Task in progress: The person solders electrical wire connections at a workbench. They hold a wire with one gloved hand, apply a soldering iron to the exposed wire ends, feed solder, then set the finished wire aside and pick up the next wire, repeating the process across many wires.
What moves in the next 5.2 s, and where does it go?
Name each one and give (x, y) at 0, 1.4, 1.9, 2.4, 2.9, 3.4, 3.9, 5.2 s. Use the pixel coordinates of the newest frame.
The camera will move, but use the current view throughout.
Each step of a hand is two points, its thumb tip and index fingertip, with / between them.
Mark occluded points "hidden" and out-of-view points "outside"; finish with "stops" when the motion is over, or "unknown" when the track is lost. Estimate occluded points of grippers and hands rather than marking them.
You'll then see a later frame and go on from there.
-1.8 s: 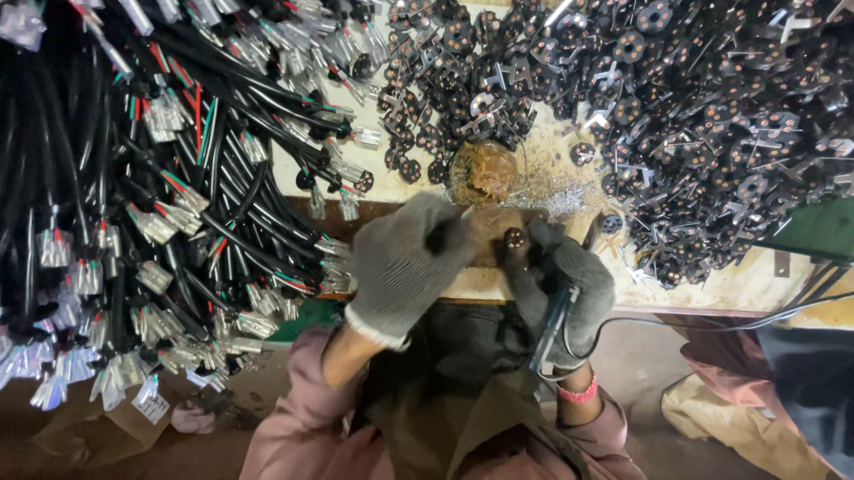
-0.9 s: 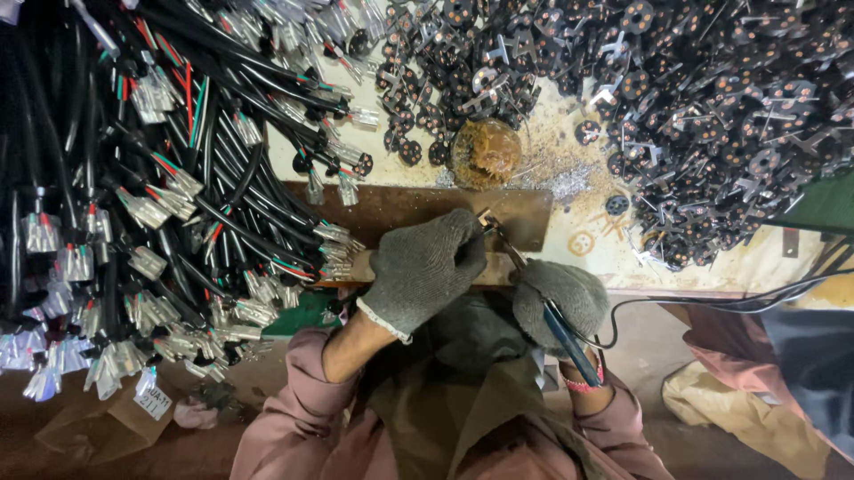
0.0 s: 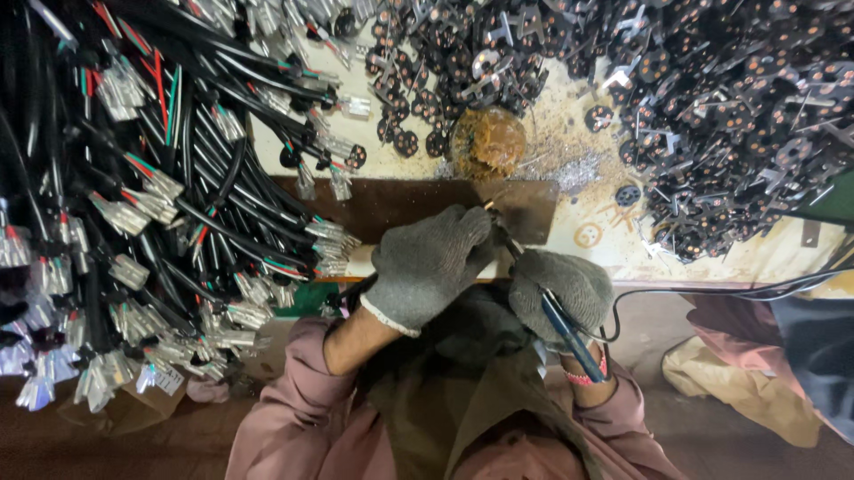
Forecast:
blue-handled soldering iron: (544, 296) (548, 309) (540, 302) (541, 301) (540, 300) (668, 319) (592, 284) (572, 286)
left hand: (487, 245)/(480, 232) (488, 245)/(475, 237) (487, 249)/(478, 235) (488, 248)/(476, 234) (486, 244)/(476, 232) (473, 239)/(475, 224) (488, 244)/(481, 234) (485, 264)/(490, 231)
right hand: (534, 294)/(537, 266) (520, 291)/(532, 272) (511, 286)/(521, 267) (509, 281)/(523, 268) (506, 292)/(523, 271) (678, 310)/(668, 290) (539, 252)/(553, 243) (504, 266)/(519, 253)

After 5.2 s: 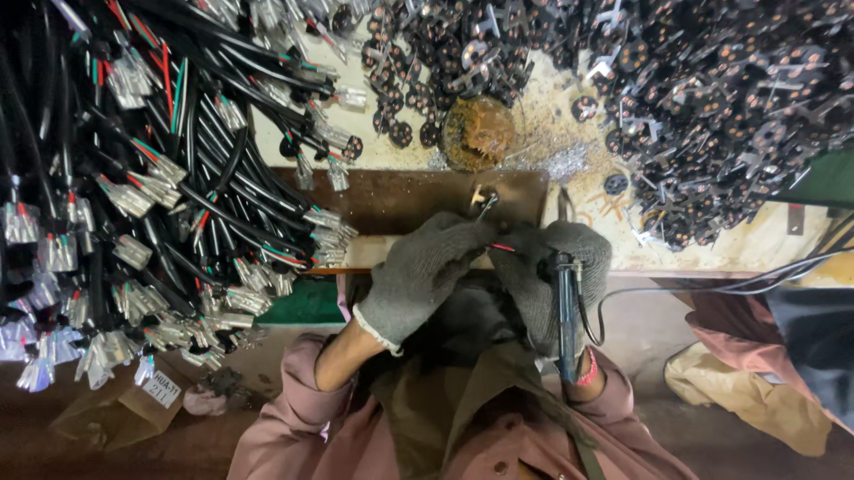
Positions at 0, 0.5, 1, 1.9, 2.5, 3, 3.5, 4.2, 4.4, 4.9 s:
blue-handled soldering iron: (566, 280) (565, 273) (559, 268) (593, 262) (552, 272) (549, 264) (547, 264) (568, 302) (552, 291) (540, 292)
round black contact disc with metal bracket: (487, 199) (484, 209) (488, 204) (468, 198) (452, 193) (494, 207) (499, 211) (496, 207) stops
black cable with red wire end: (486, 244) (481, 247) (466, 218) (426, 136) (460, 236) (489, 224) (496, 218) (492, 213) (494, 214) hidden
left hand: (479, 254)/(484, 221) (479, 256)/(480, 242) (479, 254)/(478, 236) (428, 152)/(424, 143) (457, 242)/(452, 231) (478, 236)/(485, 211) (487, 227)/(489, 210) (485, 221)/(482, 210) (487, 222)/(482, 213) (491, 245)/(486, 219)
right hand: (499, 261)/(513, 249) (506, 252)/(524, 232) (498, 250)/(523, 228) (547, 234)/(586, 219) (513, 234)/(519, 219) (514, 223)/(520, 200) (506, 230)/(509, 200) (539, 259)/(537, 251) (519, 273)/(528, 259) (510, 278)/(527, 262)

